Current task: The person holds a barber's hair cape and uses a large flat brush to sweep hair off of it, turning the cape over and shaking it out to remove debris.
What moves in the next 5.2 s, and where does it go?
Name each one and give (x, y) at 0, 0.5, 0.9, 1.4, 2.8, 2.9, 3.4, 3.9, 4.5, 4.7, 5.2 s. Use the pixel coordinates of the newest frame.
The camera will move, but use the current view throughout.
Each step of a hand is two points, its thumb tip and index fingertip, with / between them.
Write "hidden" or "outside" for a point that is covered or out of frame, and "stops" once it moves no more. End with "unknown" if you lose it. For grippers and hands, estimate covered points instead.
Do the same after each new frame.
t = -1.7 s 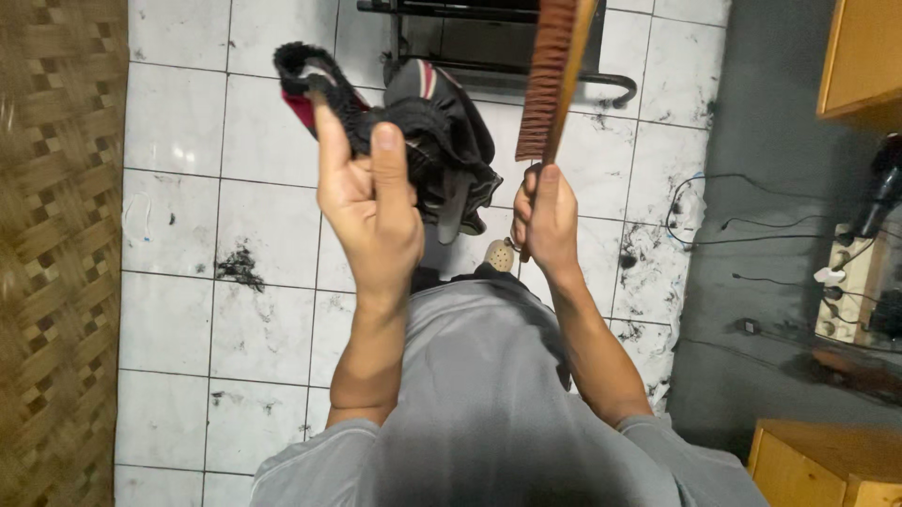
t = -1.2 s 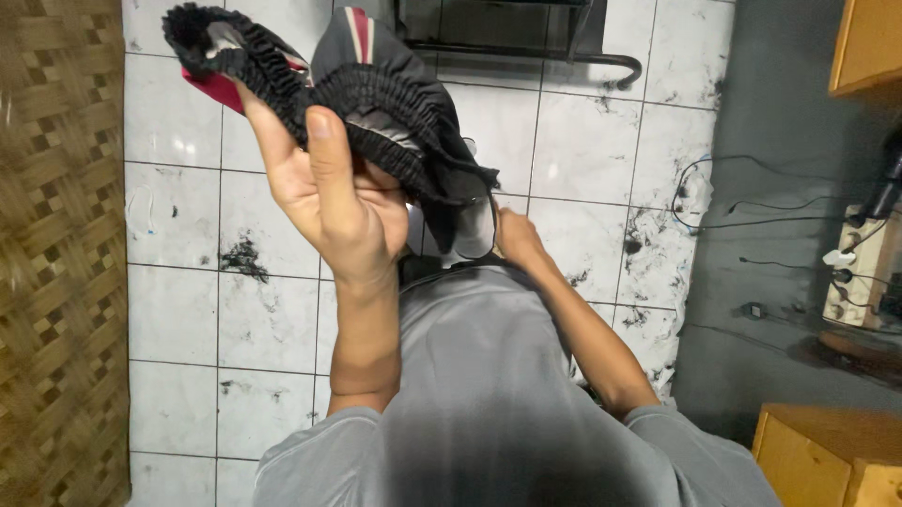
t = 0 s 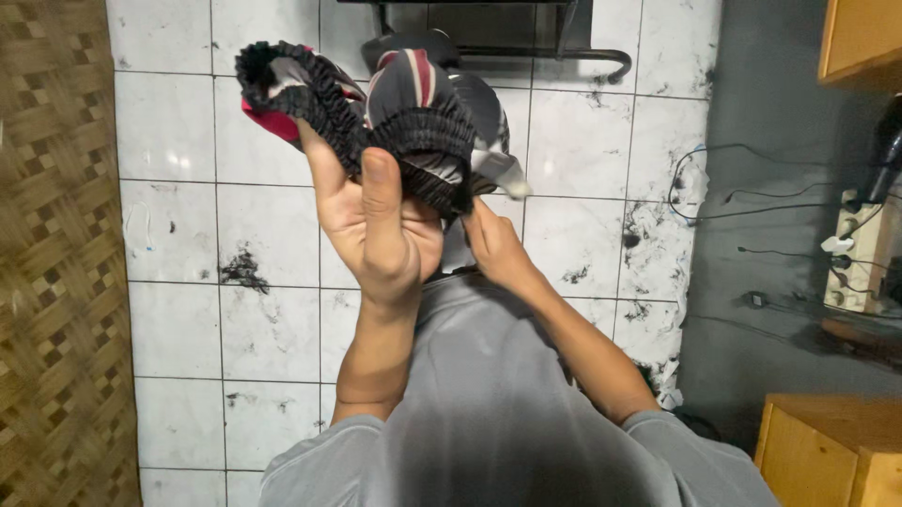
black and red patterned barber cape: (402, 120) (390, 157) (319, 153) (439, 117) (489, 147) (469, 135) (423, 214) (380, 212) (420, 180) (437, 187) (458, 203)
large flat wooden brush: hidden (520, 102) (482, 235) (469, 113) (550, 91) (416, 74) (475, 107) (466, 241) (482, 128) (493, 140) (489, 157)
left hand: (372, 158)/(310, 94) (336, 136)/(306, 74) (254, 116)/(209, 59) (447, 156)/(447, 99) (488, 213)/(485, 120) (495, 219)/(501, 129) (386, 230)/(399, 130) (350, 215)/(342, 122) (430, 196)/(390, 160) (432, 206)/(400, 177) (457, 212)/(402, 180)
right hand: (480, 214)/(473, 227) (547, 183)/(527, 215) (497, 243)/(510, 247) (505, 212)/(481, 241) (505, 209)/(475, 202) (464, 222)/(448, 222) (518, 172)/(511, 204) (480, 246)/(492, 248) (445, 247)/(472, 211) (460, 242)/(481, 211) (536, 225)/(546, 215)

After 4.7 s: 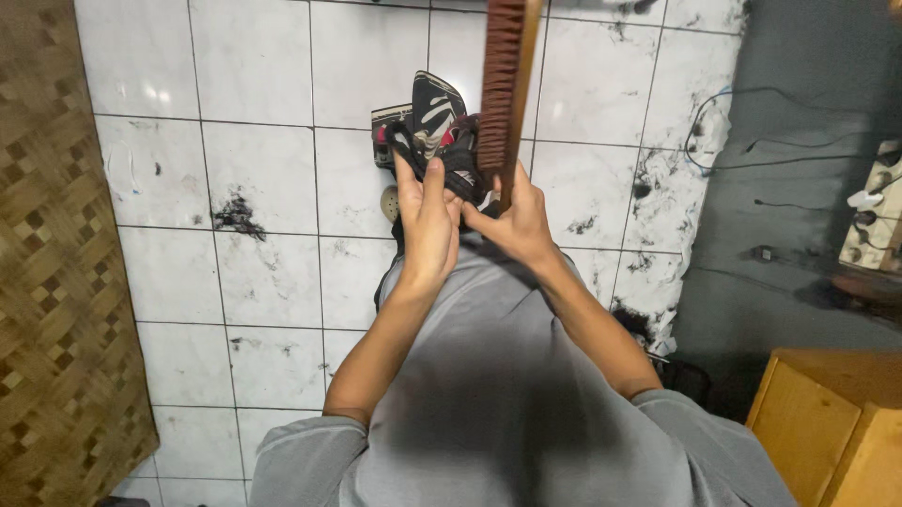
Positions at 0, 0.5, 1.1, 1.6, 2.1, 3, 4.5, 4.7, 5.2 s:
black and red patterned barber cape: (441, 138) (465, 157) (488, 131) (474, 192) (406, 148) (347, 54) outside outside outside
large flat wooden brush: (507, 85) (501, 105) (535, 49) (464, 147) (527, 51) outside hidden hidden outside
left hand: (436, 161)/(400, 125) (463, 166)/(403, 128) (545, 195)/(532, 198) (460, 166)/(485, 162) (346, 159)/(372, 118) (383, 147)/(415, 100) (392, 53)/(378, 53) (309, 4)/outside (386, 70)/(357, 44)
right hand: (465, 201)/(489, 167) (549, 184)/(562, 173) (579, 122)/(594, 84) (538, 175)/(532, 206) (543, 113)/(530, 155) (456, 141)/(416, 131) (414, 163)/(413, 108) (429, 175)/(428, 152) (468, 125)/(449, 155)

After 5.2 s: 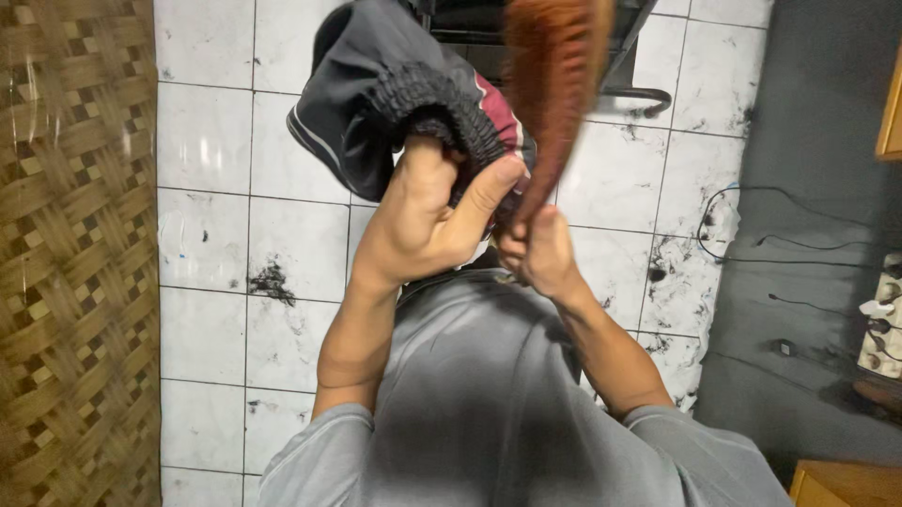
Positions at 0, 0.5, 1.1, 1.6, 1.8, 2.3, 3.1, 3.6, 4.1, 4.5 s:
black and red patterned barber cape: (409, 106) (377, 119) (345, 101) (342, 101) (293, 108) (360, 161) (370, 278) (364, 287) (329, 260) (335, 225)
large flat wooden brush: (552, 99) (503, 146) (484, 188) (471, 216) (467, 226) (442, 221) (395, 210) (407, 202) (433, 156) (446, 181)
left hand: (515, 174)/(494, 155) (483, 193)/(452, 130) (431, 143)/(346, 97) (445, 134)/(373, 94) (371, 124)/(243, 89) (424, 240)/(330, 143) (361, 324)/(376, 274) (361, 317)/(373, 275) (308, 320)/(301, 244) (371, 277)/(350, 206)
right hand: (539, 211)/(515, 235) (517, 195)/(518, 210) (497, 237)/(505, 234) (448, 240)/(449, 214) (477, 235)/(488, 238) (462, 219)/(459, 223) (441, 241)/(445, 254) (477, 219)/(467, 249) (467, 200)/(473, 221) (439, 256)/(436, 255)

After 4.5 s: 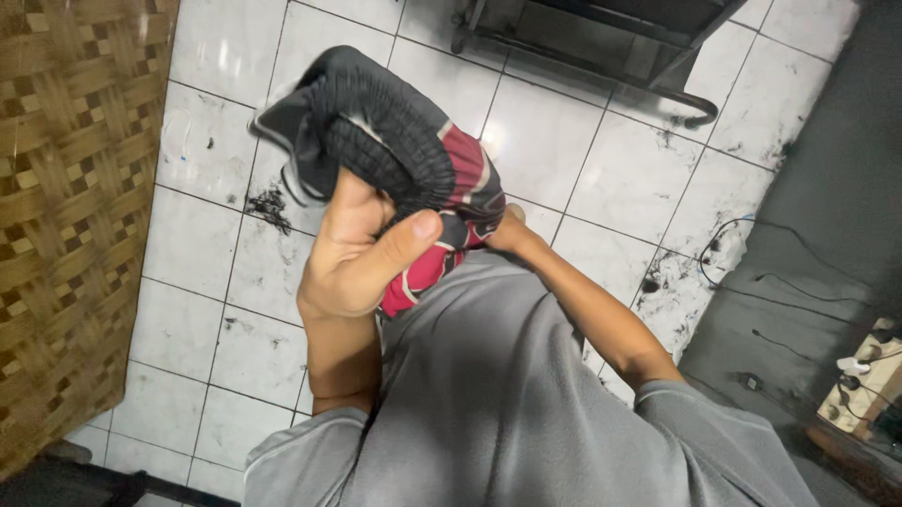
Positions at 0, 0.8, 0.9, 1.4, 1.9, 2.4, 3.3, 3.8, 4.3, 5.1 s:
black and red patterned barber cape: (402, 162) (366, 146) (371, 146) (423, 103) (379, 87) (377, 75) (440, 98) (353, 113) (281, 125) (231, 156)
large flat wooden brush: (492, 144) (499, 188) (499, 194) (528, 140) (572, 55) (559, 49) (530, 36) (486, 213) (458, 193) (467, 214)
left hand: (428, 228)/(420, 145) (384, 207)/(326, 98) (378, 202)/(311, 91) (488, 185)/(424, 94) (445, 160)/(336, 66) (440, 109)/(290, 0) outside unknown
right hand: (465, 221)/(460, 218) (485, 209)/(488, 207) (497, 195)/(499, 199) (480, 199)/(470, 206) (553, 147)/(521, 174) (481, 201)/(483, 216) (561, 130)/(548, 173) (486, 212)/(505, 230) (478, 192)/(485, 215) (468, 215)/(485, 226)

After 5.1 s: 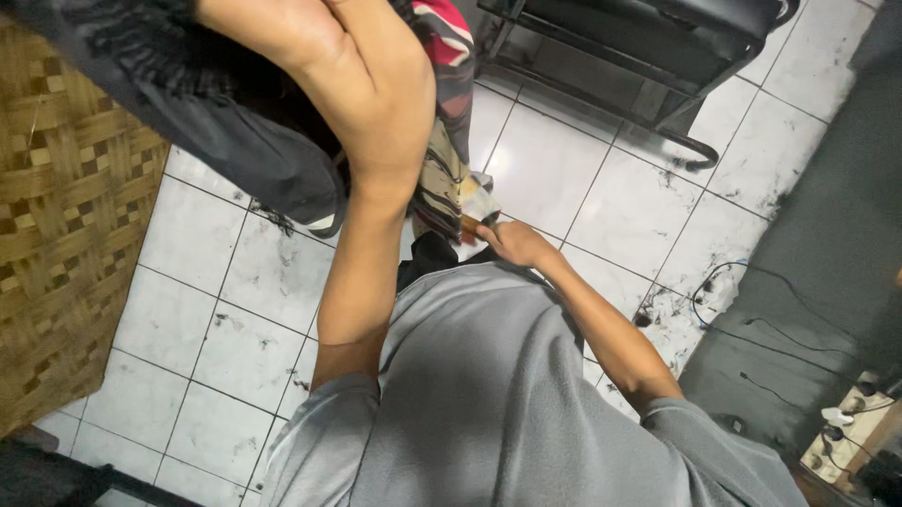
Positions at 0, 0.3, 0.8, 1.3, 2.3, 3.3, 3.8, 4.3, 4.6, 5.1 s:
black and red patterned barber cape: (282, 127) (278, 131) (260, 129) (303, 77) (430, 83) (447, 113) (422, 139) (437, 175) (443, 178) (437, 202)
large flat wooden brush: (472, 225) (501, 135) (482, 240) (450, 175) hidden (587, 75) (511, 174) (484, 181) (540, 121) (493, 212)
left hand: outside outside outside (445, 13)/outside (461, 177)/outside (459, 204)/(385, 46) (394, 216)/(344, 50) (382, 209)/(430, 145) (374, 224)/(419, 164) (374, 258)/(431, 179)
right hand: (474, 226)/(488, 239) (530, 162)/(527, 194) (487, 234)/(501, 245) (474, 184)/(467, 210) (485, 191)/(485, 205) (579, 168)/(545, 186) (532, 198)/(530, 226) (514, 209)/(514, 222) (568, 171)/(556, 201) (499, 217)/(506, 223)

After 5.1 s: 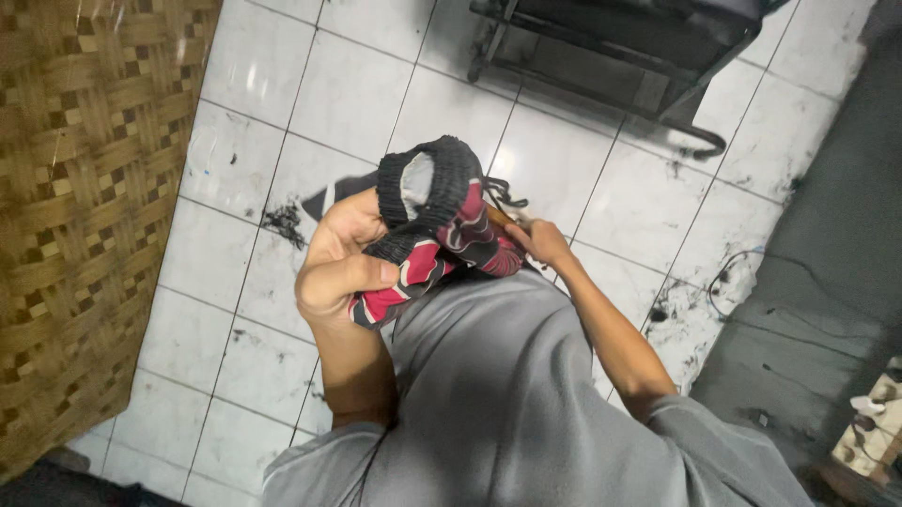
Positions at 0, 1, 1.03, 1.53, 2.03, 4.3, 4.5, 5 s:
black and red patterned barber cape: (437, 218) (464, 130) (454, 129) (461, 88) (513, 98) (405, 81) (365, 89) (443, 153)
large flat wooden brush: (500, 220) (540, 87) (542, 80) (567, 75) (595, 69) (508, 187) (484, 233) (542, 142)
left hand: (377, 277)/(430, 196) (459, 242)/(444, 91) (465, 235)/(445, 84) (517, 217)/(475, 75) (577, 224)/(537, 74) outside/(518, 49) outside/(467, 1) (492, 180)/(433, 139)
right hand: (506, 224)/(514, 230) (531, 167)/(527, 193) (548, 163)/(537, 195) (496, 228)/(498, 230) (551, 214)/(538, 241) (533, 197)/(530, 229) (504, 240)/(513, 256) (503, 216)/(522, 196)

